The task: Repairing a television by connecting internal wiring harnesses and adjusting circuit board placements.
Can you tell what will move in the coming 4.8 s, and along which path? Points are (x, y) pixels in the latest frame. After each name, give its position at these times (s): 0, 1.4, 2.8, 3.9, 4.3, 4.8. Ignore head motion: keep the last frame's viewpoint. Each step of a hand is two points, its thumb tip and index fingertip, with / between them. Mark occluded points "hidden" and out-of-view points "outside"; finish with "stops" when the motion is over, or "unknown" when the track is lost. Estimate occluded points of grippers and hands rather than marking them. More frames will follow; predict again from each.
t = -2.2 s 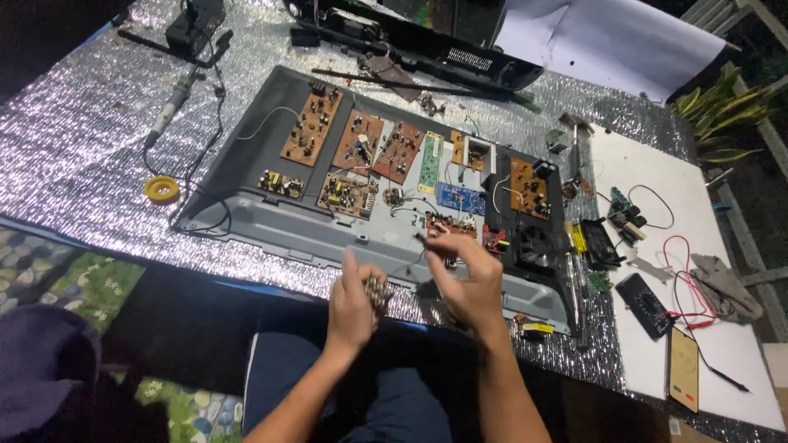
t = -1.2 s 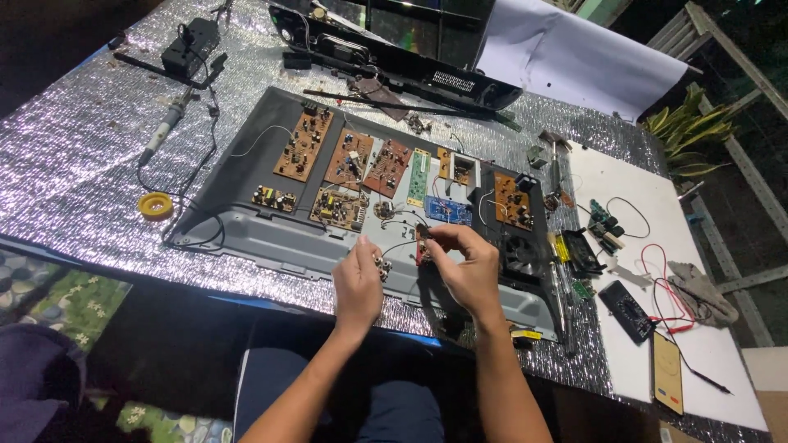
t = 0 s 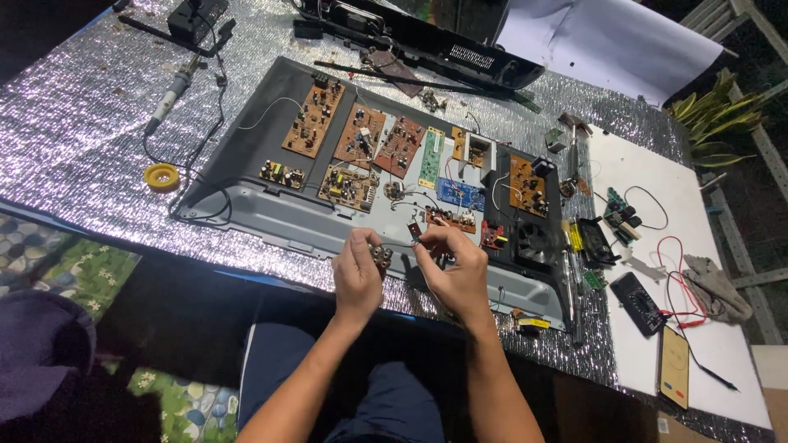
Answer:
black multi-socket connector block: (382, 257) hidden (389, 207) (383, 202) (385, 204) (386, 209)
tiny brown wired circuit board: (415, 230) (419, 199) hidden hidden hidden hidden
left hand: (353, 232)/(379, 250) (413, 182)/(395, 193) (247, 338)/(258, 343) (279, 336)/(272, 346) stops
right hand: (418, 245)/(421, 240) (416, 211)/(419, 182) (396, 214)/(397, 199) (393, 203)/(391, 192) (397, 205)/(392, 187) (395, 219)/(393, 201)

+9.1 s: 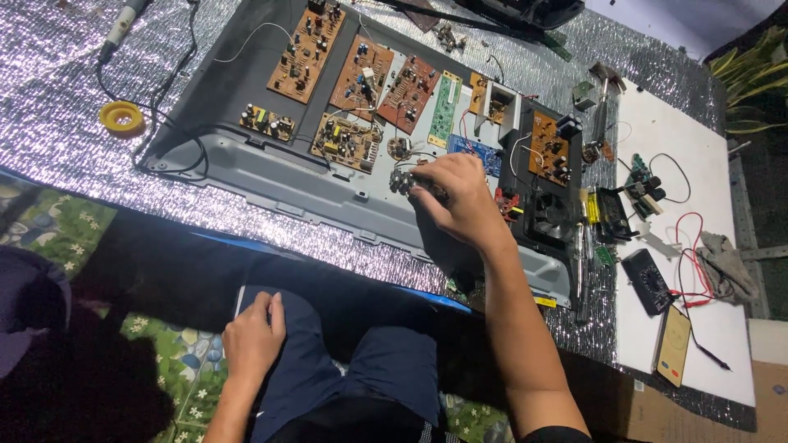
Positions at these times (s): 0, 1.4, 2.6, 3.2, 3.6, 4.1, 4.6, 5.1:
right hand: (414, 195)/(414, 174) (411, 193)/(410, 174) (424, 201)/(437, 169) (422, 154)/(422, 144) (423, 166)/(426, 162) (446, 150)/(449, 153) (441, 151)/(445, 153) (434, 154)/(438, 155)

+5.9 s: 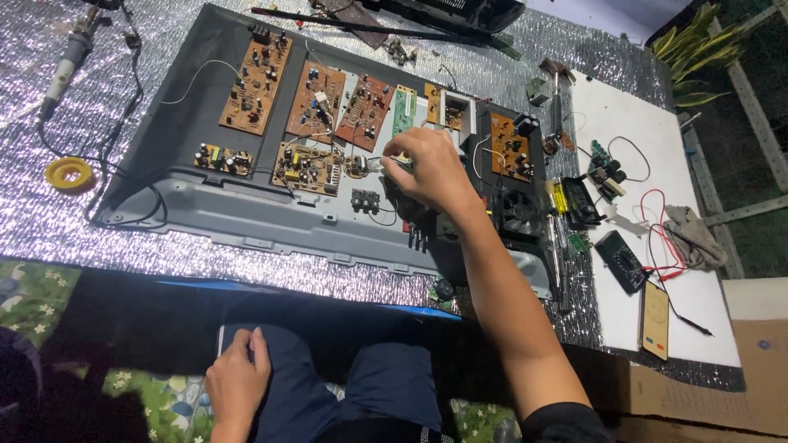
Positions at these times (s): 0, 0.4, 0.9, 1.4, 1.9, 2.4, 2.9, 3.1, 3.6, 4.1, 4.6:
right hand: (387, 162)/(390, 158) (376, 177)/(383, 168) (375, 176)/(377, 166) (374, 173)/(373, 163) (375, 170)/(373, 167) (376, 174)/(365, 148) (377, 171)/(365, 160) (379, 172)/(365, 160) (375, 174)/(366, 162) (380, 177)/(368, 158) (386, 171)/(383, 148)

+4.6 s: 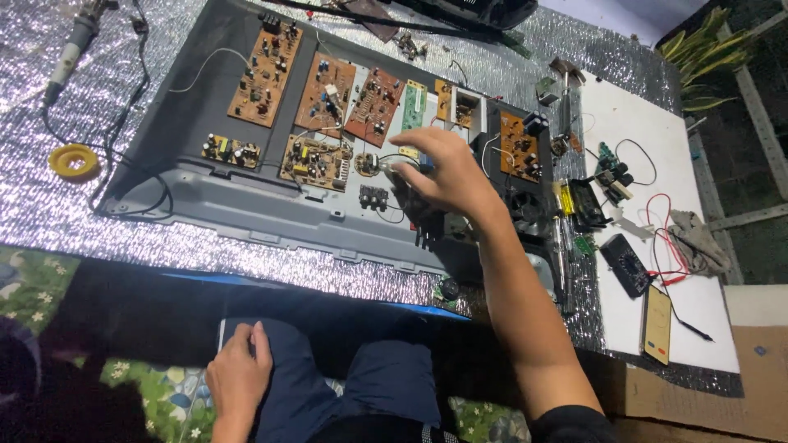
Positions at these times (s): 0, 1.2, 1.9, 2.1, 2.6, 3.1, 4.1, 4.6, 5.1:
left hand: (257, 330)/(251, 348) (275, 324)/(245, 314) stops
right hand: (396, 167)/(394, 143) (380, 142)/(365, 115) (382, 140)/(367, 112) (358, 109)/(349, 90) (327, 91)/(321, 78) (328, 94)/(326, 81) (335, 79)/(332, 66) (333, 186)/(334, 150) (328, 184)/(329, 160)

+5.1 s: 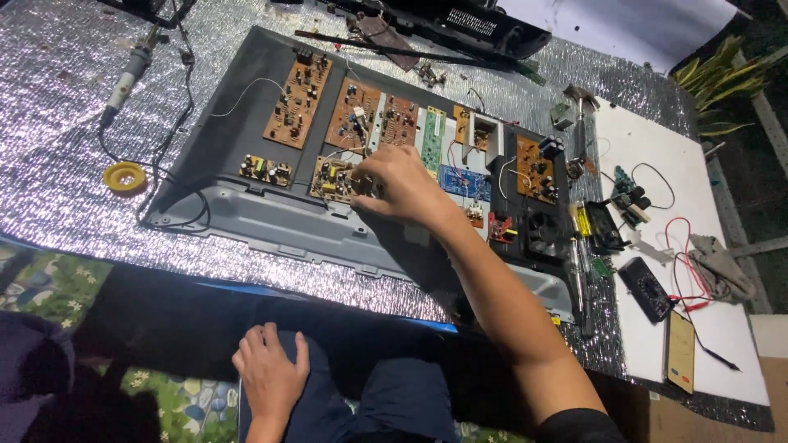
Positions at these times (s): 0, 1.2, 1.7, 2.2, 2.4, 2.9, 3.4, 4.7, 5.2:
thin black power board wire: hidden (308, 176) (297, 167) (299, 163) (297, 161) (294, 161) (299, 164) (269, 182) hidden
metal screwdriver: (581, 295) (581, 295) (581, 295) (581, 295) (581, 295) (581, 295) (581, 295) hidden (685, 332)
right hand: (355, 204)/(357, 181) (312, 176)/(311, 172) (301, 168)/(290, 165) (311, 170)/(285, 157) (303, 167)/(282, 158) (296, 163)/(279, 155) (299, 174)/(290, 163) (584, 309)/(586, 285) (649, 321)/(659, 311)

